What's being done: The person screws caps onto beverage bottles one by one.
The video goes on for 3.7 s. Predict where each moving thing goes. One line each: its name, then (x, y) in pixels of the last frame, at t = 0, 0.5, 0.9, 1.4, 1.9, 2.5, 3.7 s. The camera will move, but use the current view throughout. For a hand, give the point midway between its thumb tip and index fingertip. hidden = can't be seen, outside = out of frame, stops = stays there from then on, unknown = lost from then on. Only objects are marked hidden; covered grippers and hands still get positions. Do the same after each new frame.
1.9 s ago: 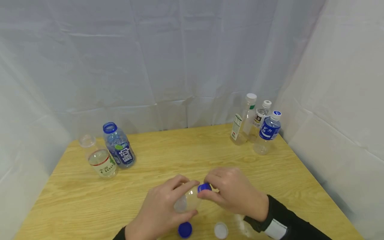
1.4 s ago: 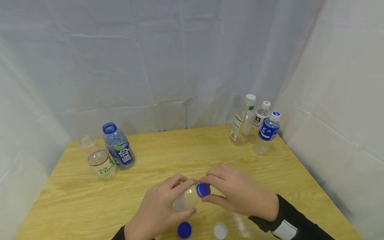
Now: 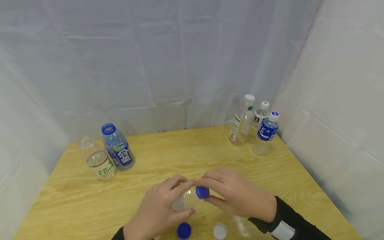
clear bottle with dark blue label: (180, 202) (181, 201) (181, 200) (182, 199) (181, 198) (201, 179) (251, 135)
small blue bottle cap: (203, 192) (205, 193) (204, 191) (203, 187) (203, 186) (222, 155) (259, 112)
left hand: (192, 194) (193, 194) (192, 193) (192, 191) (192, 190) (191, 178) (174, 180)
right hand: (194, 191) (197, 193) (197, 192) (196, 189) (196, 187) (212, 156) (249, 112)

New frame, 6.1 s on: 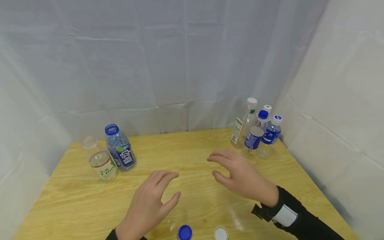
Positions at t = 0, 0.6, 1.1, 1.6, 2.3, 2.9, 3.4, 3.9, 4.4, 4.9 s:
clear bottle with red-striped white and green label: (101, 161) (101, 161) (101, 161) (101, 161) (101, 161) (97, 162) (101, 158) (116, 158) (136, 164) (150, 176)
left hand: (175, 182) (170, 181) (113, 158) (84, 150) (98, 155) (92, 156) (98, 151) (115, 151) (135, 159) (151, 168)
right hand: (204, 165) (199, 178) (199, 183) (199, 185) (200, 189) (201, 191) (200, 192) (202, 193) (202, 194) (202, 196)

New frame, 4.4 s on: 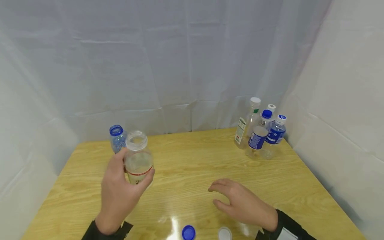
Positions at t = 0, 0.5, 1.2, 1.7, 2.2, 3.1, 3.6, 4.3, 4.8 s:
clear bottle with red-striped white and green label: (139, 164) (152, 176) (163, 185) (166, 186) (166, 187) (170, 188) (175, 191) (178, 194) (180, 195)
white bottle cap: (224, 234) (224, 234) (224, 234) (224, 234) (224, 234) (223, 232) (223, 206) (218, 173) (210, 175)
left hand: (139, 159) (154, 169) (165, 178) (167, 180) (167, 183) (170, 184) (175, 186) (178, 190) (180, 190)
right hand: (205, 194) (205, 196) (206, 199) (207, 215) (204, 232) (212, 233) (210, 207) (214, 177) (208, 180)

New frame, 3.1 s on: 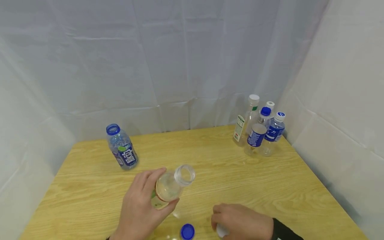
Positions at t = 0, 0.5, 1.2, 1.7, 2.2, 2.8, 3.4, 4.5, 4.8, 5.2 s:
clear bottle with red-striped white and green label: (167, 188) (173, 191) (177, 193) (179, 194) (180, 195) (182, 200) (184, 202) stops
white bottle cap: (222, 231) (222, 205) (217, 172) (208, 174) (206, 180) (209, 185) (210, 188) (209, 185) (213, 191) (213, 192)
left hand: (168, 184) (173, 186) (176, 189) (178, 190) (180, 190) (183, 194) (185, 198) stops
right hand: (211, 232) (209, 206) (212, 176) (206, 180) (197, 179) (199, 185) (198, 188) (199, 185) (201, 190) (202, 192)

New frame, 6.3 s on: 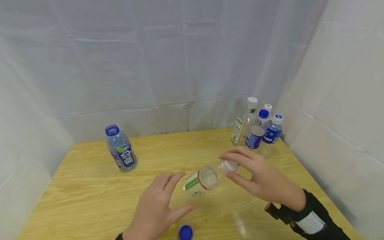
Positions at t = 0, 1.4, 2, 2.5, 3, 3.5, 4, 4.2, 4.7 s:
clear bottle with red-striped white and green label: (205, 179) (264, 153) stops
white bottle cap: (231, 166) (275, 134) stops
left hand: (186, 187) (172, 185) (171, 186) (171, 186) (171, 186) (172, 186) (173, 187) stops
right hand: (218, 165) (263, 134) (263, 131) (264, 132) (262, 132) (238, 146) (216, 171) (207, 181) (192, 201)

